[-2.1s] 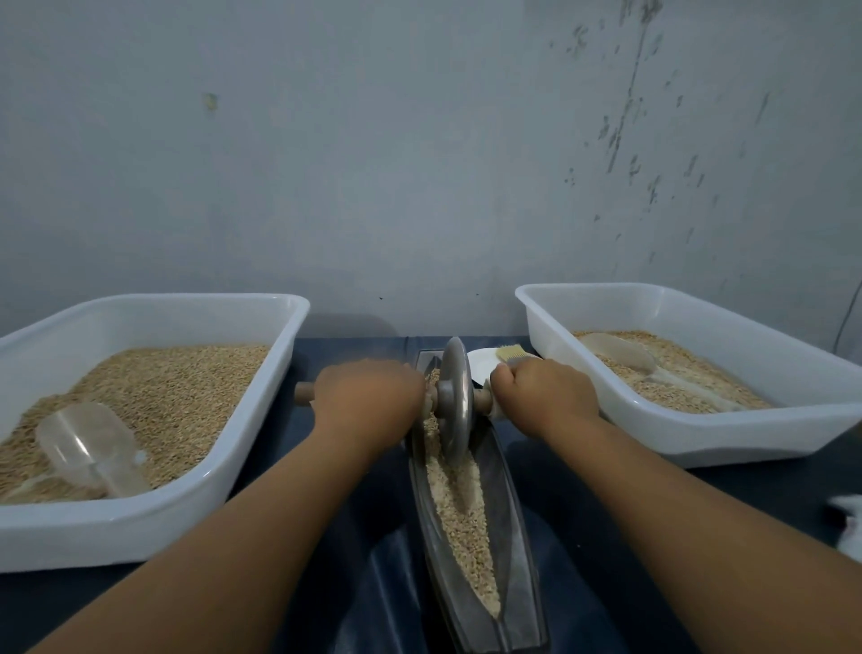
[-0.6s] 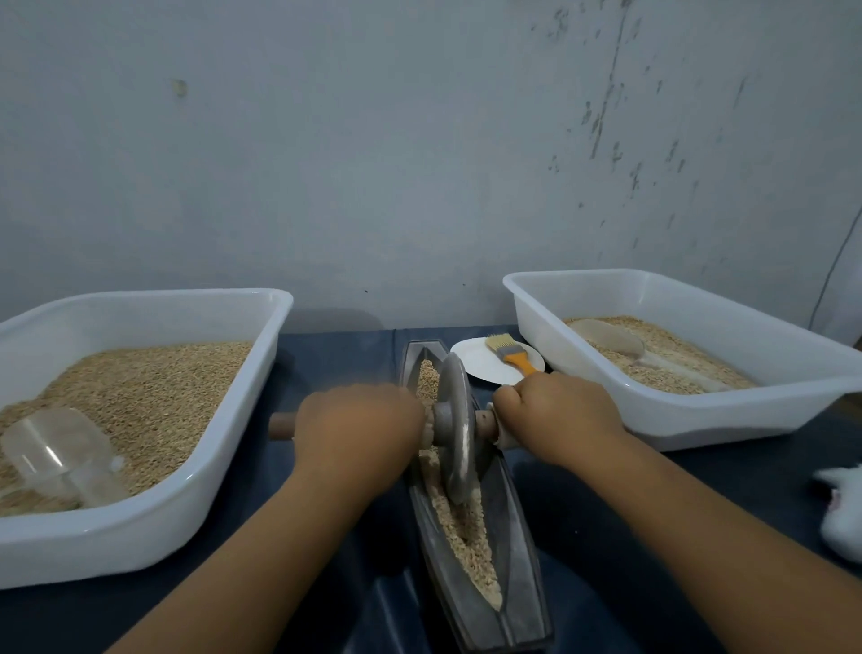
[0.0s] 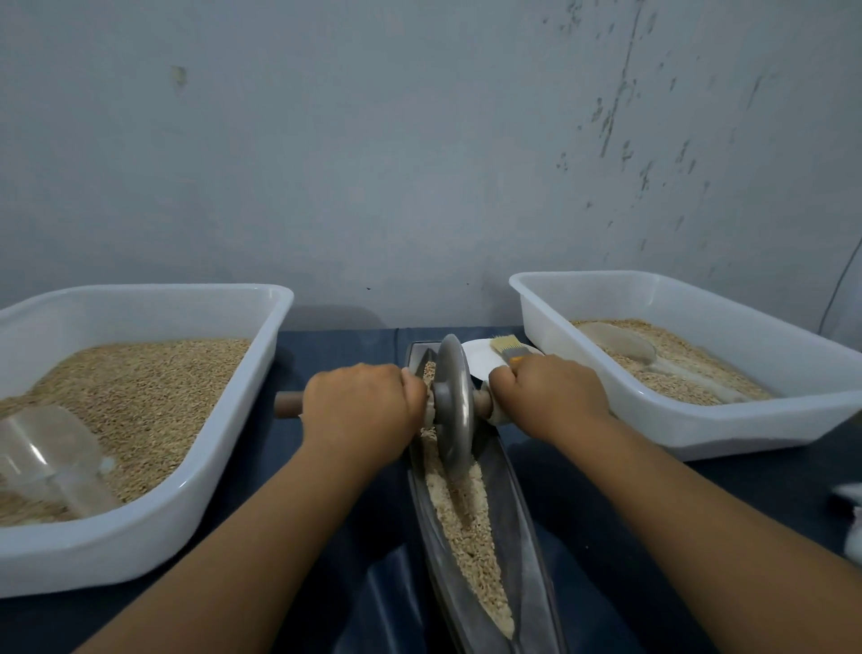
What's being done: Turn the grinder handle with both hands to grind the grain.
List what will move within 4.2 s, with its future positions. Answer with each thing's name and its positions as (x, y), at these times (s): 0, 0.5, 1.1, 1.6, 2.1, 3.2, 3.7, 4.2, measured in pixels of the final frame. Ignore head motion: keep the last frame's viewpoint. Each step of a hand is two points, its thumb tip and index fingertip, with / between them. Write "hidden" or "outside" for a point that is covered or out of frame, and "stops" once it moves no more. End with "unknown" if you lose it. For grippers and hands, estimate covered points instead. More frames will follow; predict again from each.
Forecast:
metal grinding wheel with wooden axle handles: (455, 403) (456, 400) (463, 418) (450, 396) (464, 436) (455, 397) (480, 478) (454, 382)
left hand: (401, 375)/(382, 407) (404, 385)/(387, 404) (419, 383)/(393, 420) (386, 392)/(389, 383) (397, 420)/(388, 434) (390, 393)/(393, 390) (382, 466)/(392, 459) (396, 370)/(397, 379)
right hand: (507, 366)/(521, 400) (511, 358)/(520, 394) (512, 387)/(530, 413) (500, 355)/(512, 377) (517, 394)/(538, 432) (503, 365)/(514, 388) (554, 437)/(555, 434) (508, 366)/(513, 370)

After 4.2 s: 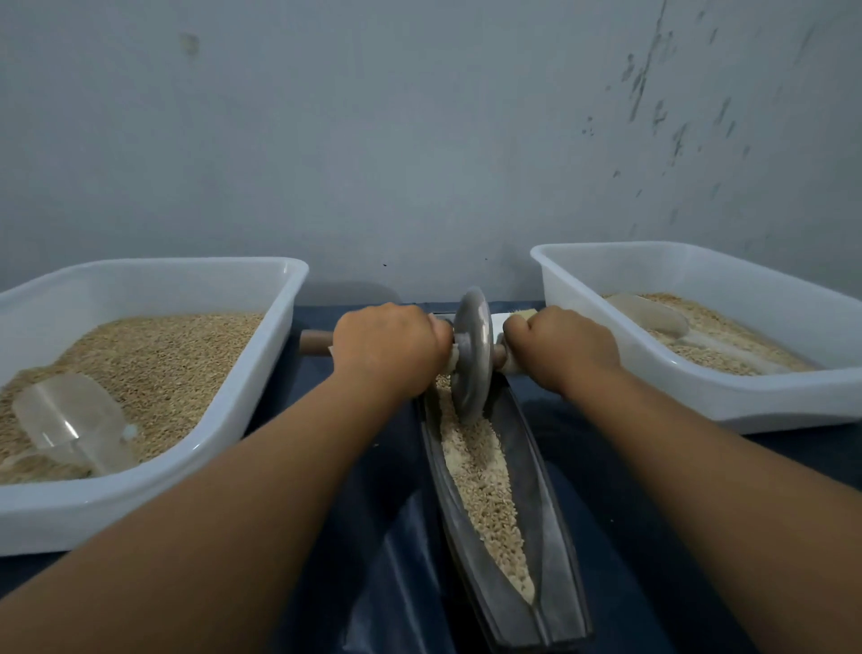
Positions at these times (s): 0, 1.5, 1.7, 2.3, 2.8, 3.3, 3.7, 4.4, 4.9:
metal grinding wheel with wooden axle handles: (473, 353) (466, 368) (485, 404) (471, 383) (487, 422) (474, 385) (489, 440) stops
left hand: (413, 340)/(414, 348) (394, 367)/(400, 349) (412, 385)/(403, 395) (373, 374)/(374, 358) (373, 418)/(379, 390) (377, 377)/(378, 359) (368, 434)/(371, 414) (394, 403)/(365, 439) (395, 397)/(363, 443)
right hand: (530, 338)/(535, 342) (518, 325)/(534, 354) (539, 375)/(561, 378) (531, 329)/(549, 369) (548, 371)/(577, 416) (533, 334)/(547, 367) (549, 377)/(583, 424) (553, 376)/(584, 422) (552, 380)/(591, 437)

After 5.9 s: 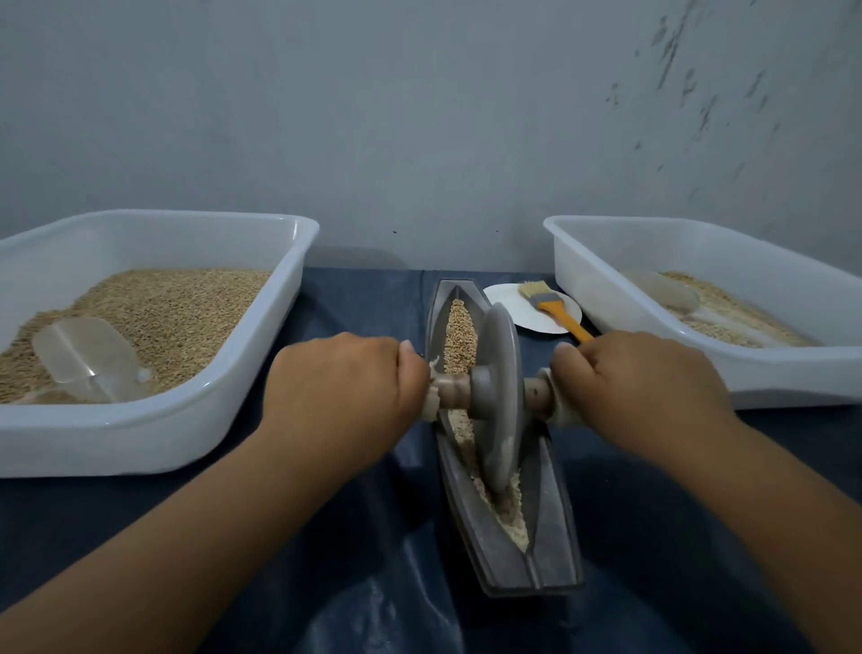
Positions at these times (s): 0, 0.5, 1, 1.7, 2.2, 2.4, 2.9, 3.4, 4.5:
metal grinding wheel with wooden axle handles: (498, 394) (478, 320) (489, 362) (504, 405) (486, 318) (486, 342) (486, 371) (497, 367) (496, 399)
left hand: (412, 345)/(378, 392) (399, 306)/(396, 295) (407, 313)/(384, 349) (401, 381)/(367, 386) (400, 282)/(400, 269) (406, 303)/(395, 303) (402, 324)/(373, 355) (417, 317)/(385, 352) (408, 355)/(373, 400)
right hand: (562, 336)/(594, 398) (537, 288)/(548, 326) (551, 316)/(571, 361) (574, 355)/(611, 404) (543, 290)/(548, 329) (546, 306)/(556, 340) (556, 314)/(571, 361) (559, 329)/(571, 379) (564, 336)/(599, 393)

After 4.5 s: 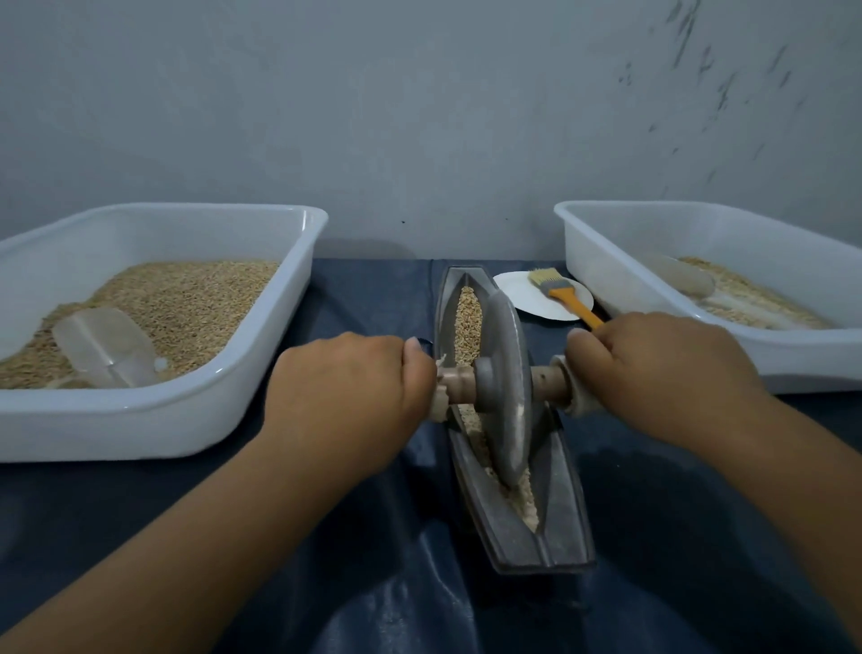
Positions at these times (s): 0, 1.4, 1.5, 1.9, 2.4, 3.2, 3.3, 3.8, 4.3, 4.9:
metal grinding wheel with wooden axle handles: (505, 384) (505, 349) (486, 333) (516, 392) (492, 346) (498, 356) (512, 386) (491, 333) (502, 355) (506, 377)
left hand: (417, 340)/(383, 385) (436, 304)/(402, 347) (426, 300)/(402, 340) (394, 380)/(409, 355) (414, 333)/(407, 325) (421, 329)/(406, 322) (419, 342)/(397, 326) (433, 299)/(401, 332) (438, 306)/(408, 343) (425, 322)/(394, 355)
right hand: (575, 320)/(610, 378) (564, 303)/(579, 346) (553, 286)/(567, 336) (570, 362)/(595, 391) (562, 310)/(582, 344) (552, 317)/(585, 371) (556, 338)/(600, 409) (548, 283)/(565, 337) (555, 304)/(587, 352) (556, 325)/(605, 387)

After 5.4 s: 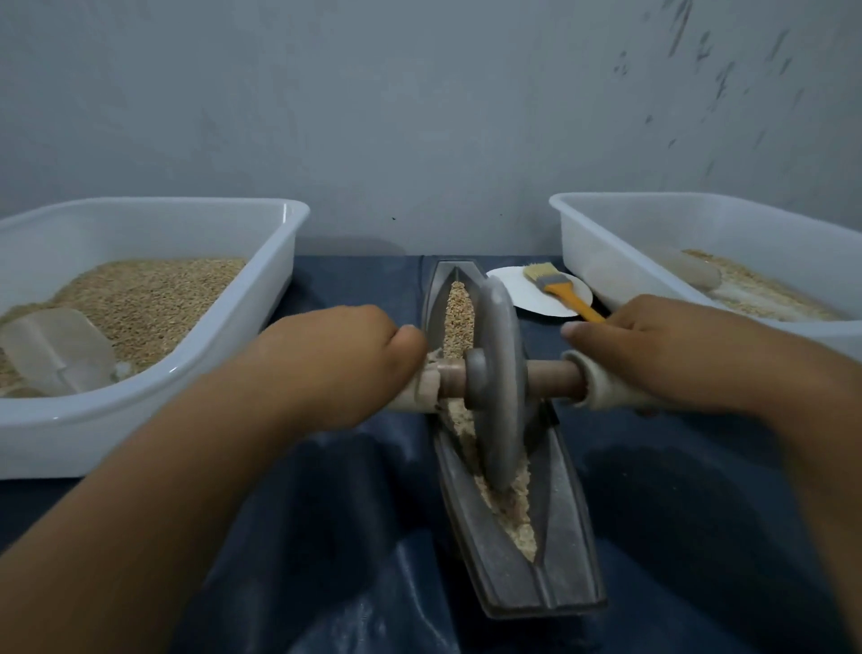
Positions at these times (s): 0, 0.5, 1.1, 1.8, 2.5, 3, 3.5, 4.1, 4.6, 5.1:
metal grinding wheel with wooden axle handles: (497, 379) (486, 351) (480, 324) (483, 326) (489, 333) (497, 340) (505, 383) (509, 393) (489, 345) (487, 331)
left hand: (397, 319)/(369, 344) (438, 353)/(396, 356) (386, 328)/(386, 315) (386, 334)/(387, 324) (396, 329)/(399, 317) (392, 343)/(392, 330) (386, 397)/(390, 375) (374, 412)/(394, 388) (402, 355)/(398, 342) (404, 338)/(398, 324)
right hand: (558, 320)/(604, 392) (554, 359)/(573, 360) (553, 342)/(552, 317) (562, 346)/(558, 328) (563, 356)/(561, 340) (558, 361)/(558, 340) (590, 442)/(573, 396) (599, 450)/(573, 401) (563, 384)/(570, 358) (549, 349)/(553, 328)

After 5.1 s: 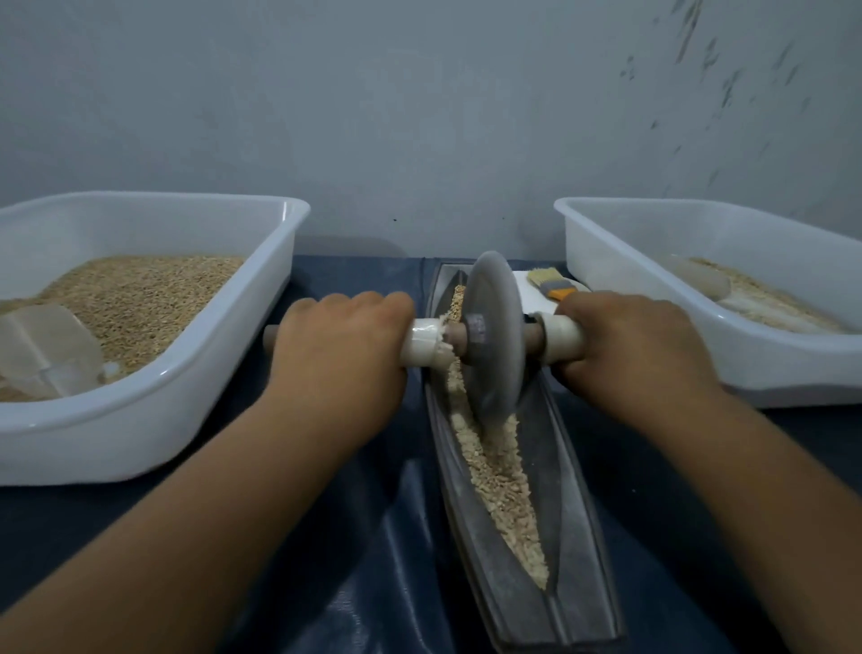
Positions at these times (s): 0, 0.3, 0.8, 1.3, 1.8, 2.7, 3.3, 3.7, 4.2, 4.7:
metal grinding wheel with wooden axle handles: (493, 337) (517, 380) (495, 335) (504, 368) (527, 409) (524, 404) (487, 315) (508, 400) (485, 332) (505, 369)
left hand: (407, 342)/(401, 329) (395, 386)/(397, 371) (405, 338)/(401, 322) (393, 370)/(394, 357) (373, 435)/(384, 415) (361, 431)/(377, 404) (389, 328)/(396, 311) (368, 392)/(364, 382) (379, 344)/(385, 333) (367, 367)/(375, 354)
right hand: (557, 356)/(561, 335) (604, 441)/(585, 404) (555, 353)/(557, 338) (569, 386)/(571, 364) (630, 467)/(593, 430) (637, 470)/(608, 433) (558, 341)/(560, 330) (603, 437)/(597, 409) (558, 345)/(565, 337) (581, 395)/(582, 379)

